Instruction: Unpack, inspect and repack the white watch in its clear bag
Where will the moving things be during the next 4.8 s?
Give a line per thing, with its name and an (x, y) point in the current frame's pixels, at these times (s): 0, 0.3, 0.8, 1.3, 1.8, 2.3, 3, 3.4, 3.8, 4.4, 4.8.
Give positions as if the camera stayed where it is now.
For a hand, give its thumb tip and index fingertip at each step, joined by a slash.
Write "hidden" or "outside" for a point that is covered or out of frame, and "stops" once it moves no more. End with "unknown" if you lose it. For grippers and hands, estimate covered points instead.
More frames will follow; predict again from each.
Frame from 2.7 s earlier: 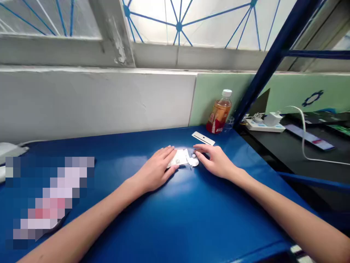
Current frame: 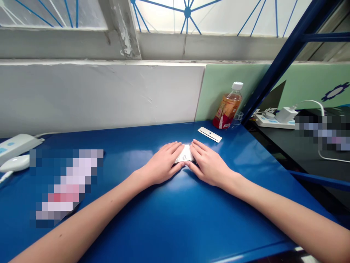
clear plastic bag with white card and round tag: (185, 154) (186, 152) (187, 151) (196, 149) (195, 161) (191, 157) (190, 157) (190, 157) (191, 158) (189, 151) (189, 153)
white wristwatch: hidden hidden hidden (199, 146) (193, 155) (190, 153) (189, 152) (189, 152) (190, 153) stops
left hand: (185, 163)/(187, 148) (185, 161)/(187, 147) (183, 159)/(184, 142) (180, 158)/(180, 134) (188, 177)/(188, 145) (185, 170)/(185, 142) (186, 173)/(183, 142) (186, 172)/(184, 142) (187, 174)/(185, 142) (183, 160)/(185, 147) (185, 164)/(181, 145)
right hand: (186, 162)/(187, 149) (198, 150)/(189, 146) (199, 147)/(195, 145) (207, 134)/(205, 137) (198, 143)/(196, 140) (197, 167)/(192, 140) (196, 167)/(191, 140) (197, 168)/(192, 139) (198, 169)/(193, 141) (203, 152)/(199, 153) (201, 159)/(196, 141)

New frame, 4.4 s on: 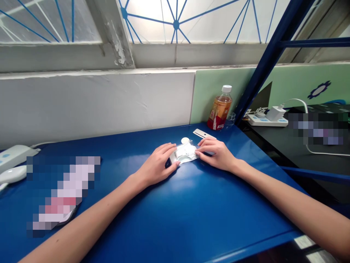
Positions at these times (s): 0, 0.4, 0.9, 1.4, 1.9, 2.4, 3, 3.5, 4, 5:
left hand: (179, 162)/(181, 149) (182, 166)/(177, 148) (180, 168)/(176, 148) (179, 166)/(174, 147) (178, 162)/(179, 150) (174, 157)/(173, 139) (179, 169)/(176, 149) (179, 165)/(176, 147) (179, 165)/(174, 145) (179, 165)/(179, 148)
right hand: (198, 154)/(194, 155) (197, 160)/(191, 143) (198, 162)/(192, 143) (198, 161)/(192, 142) (198, 164)/(192, 144) (198, 149)/(196, 150) (196, 163)/(190, 146) (196, 163)/(191, 144) (195, 163)/(191, 144) (198, 154)/(190, 149)

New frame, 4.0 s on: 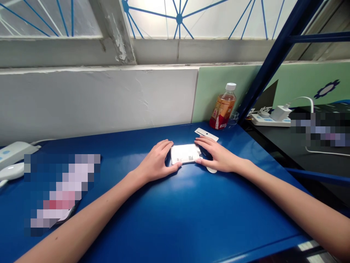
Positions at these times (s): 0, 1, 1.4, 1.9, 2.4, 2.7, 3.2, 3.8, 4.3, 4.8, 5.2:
clear plastic bag with white card and round tag: (185, 153) (187, 155) (186, 156) (183, 155) (183, 156) (183, 155) (182, 157) (181, 156) (181, 157) (182, 157) (175, 153)
white wristwatch: hidden hidden hidden hidden hidden (196, 153) (200, 155) (200, 151) (215, 139) (213, 135) (193, 126)
left hand: (180, 164)/(175, 144) (180, 165)/(180, 147) (179, 165)/(180, 147) (174, 164)/(176, 148) (181, 167)/(182, 149) (180, 165)/(180, 148) (181, 167)/(180, 149) (180, 166)/(179, 149) (180, 167)/(178, 149) (180, 171)/(176, 144) (194, 147)/(198, 146)
right hand: (197, 163)/(192, 143) (200, 153)/(192, 148) (204, 152)/(191, 147) (200, 153)/(196, 152) (197, 162)/(192, 153) (200, 156)/(196, 154) (198, 163)/(193, 154) (202, 155)/(196, 150) (209, 137)/(214, 141) (211, 121)/(207, 128) (188, 110)/(179, 116)

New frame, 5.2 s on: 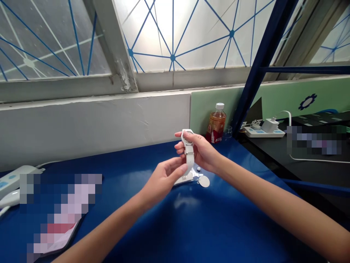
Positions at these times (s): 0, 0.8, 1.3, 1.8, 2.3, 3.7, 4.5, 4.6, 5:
white wristwatch: (188, 145) (182, 152) (183, 151) (185, 147) (184, 148) (186, 150) (186, 152) (186, 152) (188, 150)
left hand: (190, 165)/(195, 163) (187, 167)/(198, 175) (188, 167)/(200, 174) (188, 167)/(200, 173) (190, 169)/(200, 174) (194, 169)/(203, 174) (194, 171)/(203, 173) (194, 171)/(203, 173) (186, 163)/(199, 172)
right hand: (183, 132)/(176, 136) (181, 142)/(169, 145) (183, 139)/(170, 144) (188, 134)/(173, 140) (188, 134)/(172, 140) (181, 141)/(173, 143) (185, 136)/(170, 141) (186, 133)/(170, 141) (190, 131)/(183, 134)

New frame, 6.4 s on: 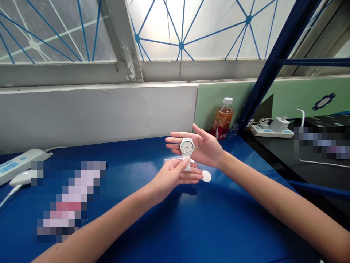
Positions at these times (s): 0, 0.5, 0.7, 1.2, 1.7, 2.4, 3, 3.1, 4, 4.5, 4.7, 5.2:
clear plastic bag with white card and round tag: (177, 160) (177, 160) (177, 160) (177, 160) (177, 160) (177, 160) (184, 168) (184, 167) stops
white wristwatch: (187, 148) (187, 148) (187, 148) (187, 148) (180, 141) (188, 162) (195, 156) (197, 155) (196, 162) stops
left hand: (193, 157)/(198, 167) (192, 158)/(196, 165) (191, 157)/(196, 163) (190, 157)/(199, 166) (181, 152)/(184, 154) (182, 167)/(187, 158) (190, 176)/(186, 159) (189, 175)/(185, 158) stops
right hand: (191, 125)/(172, 135) (193, 123)/(172, 134) (194, 123)/(173, 136) (193, 125)/(173, 137) (190, 135)/(181, 135) (196, 163)/(189, 157) (203, 153)/(197, 150) (205, 152)/(200, 150) (202, 168)/(195, 164) (199, 166)/(195, 164) (198, 165)/(193, 164) (202, 164)/(197, 165)

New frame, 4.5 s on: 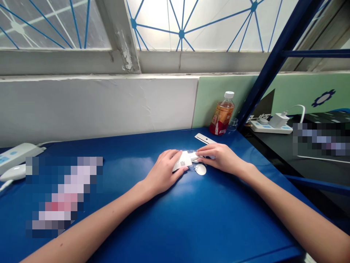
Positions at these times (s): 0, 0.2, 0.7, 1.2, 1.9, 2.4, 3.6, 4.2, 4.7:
right hand: (198, 160)/(194, 159) (197, 160)/(192, 159) (201, 159)/(196, 160) (202, 165)/(188, 159) (205, 154)/(197, 148) (194, 167)/(187, 158) (192, 175)/(183, 158) stops

